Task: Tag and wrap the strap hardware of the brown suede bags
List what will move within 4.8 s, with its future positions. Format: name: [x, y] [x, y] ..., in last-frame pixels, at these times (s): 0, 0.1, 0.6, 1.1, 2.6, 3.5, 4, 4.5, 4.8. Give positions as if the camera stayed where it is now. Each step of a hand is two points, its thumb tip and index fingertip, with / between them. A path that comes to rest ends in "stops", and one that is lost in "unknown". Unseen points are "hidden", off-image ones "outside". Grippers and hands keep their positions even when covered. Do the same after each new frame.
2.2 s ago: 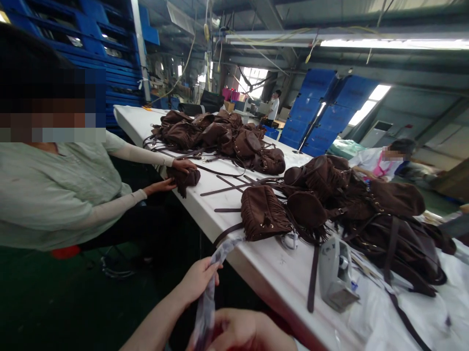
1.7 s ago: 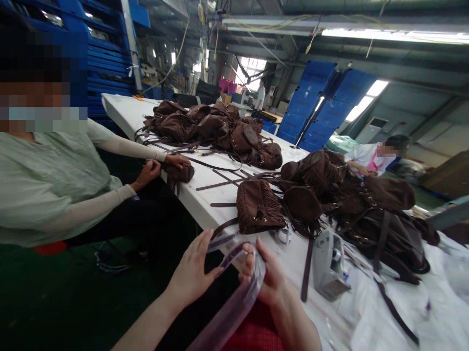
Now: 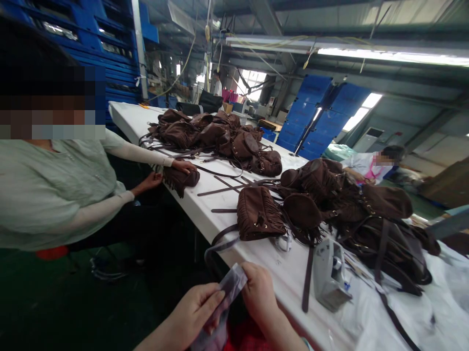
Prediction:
brown strap in translucent sleeve: [230, 288] [231, 287] [226, 292] [213, 284] [219, 283] [226, 285] [225, 270] [211, 273] [215, 268]
left hand: [227, 289]/[224, 313] [229, 288]/[224, 310] [232, 289]/[230, 281] [217, 267]/[218, 288] [230, 281]/[226, 288] [226, 288]/[225, 292] [222, 280]/[223, 282] [213, 279]/[210, 274] [213, 273]/[213, 279]
right hand: [237, 277]/[236, 284] [235, 275]/[238, 289] [217, 294]/[226, 302] [224, 282]/[225, 291] [231, 291]/[226, 278] [235, 295]/[227, 275] [222, 277]/[220, 269] [209, 275]/[212, 283] [212, 284]/[212, 275]

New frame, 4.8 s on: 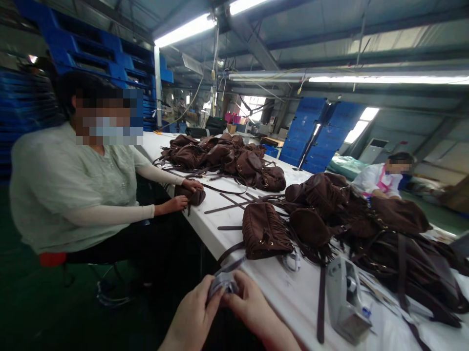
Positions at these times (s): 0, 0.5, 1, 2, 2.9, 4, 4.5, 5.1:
brown strap in translucent sleeve: [224, 285] [227, 285] [225, 310] [232, 282] [232, 294] [234, 287] [230, 282] [235, 287]
left hand: [221, 290]/[222, 297] [228, 295]/[224, 294] [228, 299]/[222, 311] [229, 291]/[227, 293] [237, 301]/[225, 313] [235, 297]/[229, 296] [228, 284]/[228, 286] [237, 299]/[233, 293]
right hand: [221, 301]/[220, 292] [230, 290]/[227, 298] [233, 312]/[229, 309] [242, 282]/[238, 290] [238, 308]/[232, 301] unknown

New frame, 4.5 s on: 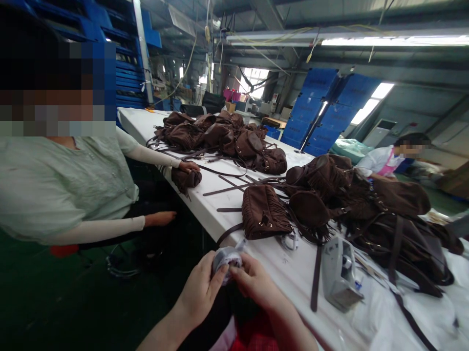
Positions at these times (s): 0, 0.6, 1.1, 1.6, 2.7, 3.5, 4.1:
brown strap in translucent sleeve: [228, 262] [233, 267] [235, 261] [242, 258] [253, 280] [261, 300] [271, 287]
brown suede fringed bag: [265, 213] [265, 213] [265, 213] [265, 213] [260, 219] [256, 225] [255, 220]
left hand: [226, 265]/[226, 267] [235, 279]/[231, 273] [229, 270]/[230, 269] [231, 267]/[230, 252] [248, 267]/[246, 290] [261, 280]/[258, 293] [270, 278]/[267, 298]
right hand: [231, 270]/[228, 264] [246, 274]/[241, 273] [241, 271]/[237, 256] [257, 273]/[248, 261] [269, 278]/[257, 277] [268, 282]/[259, 287] [286, 279]/[281, 291]

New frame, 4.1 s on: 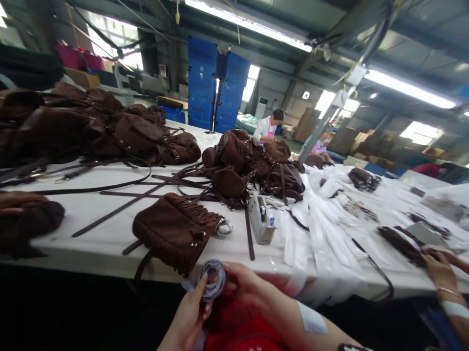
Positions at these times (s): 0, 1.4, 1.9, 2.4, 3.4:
brown strap in translucent sleeve: [213, 280] hidden hidden [220, 241] [210, 244]
brown suede fringed bag: [176, 232] [176, 232] [176, 232] [176, 232] [183, 220]
brown paper tag: hidden hidden hidden [271, 216] [224, 257]
right hand: [222, 262]/[222, 275] [248, 253]/[247, 255] [277, 225]/[274, 220] [283, 223]/[281, 226] [231, 260]/[223, 267]

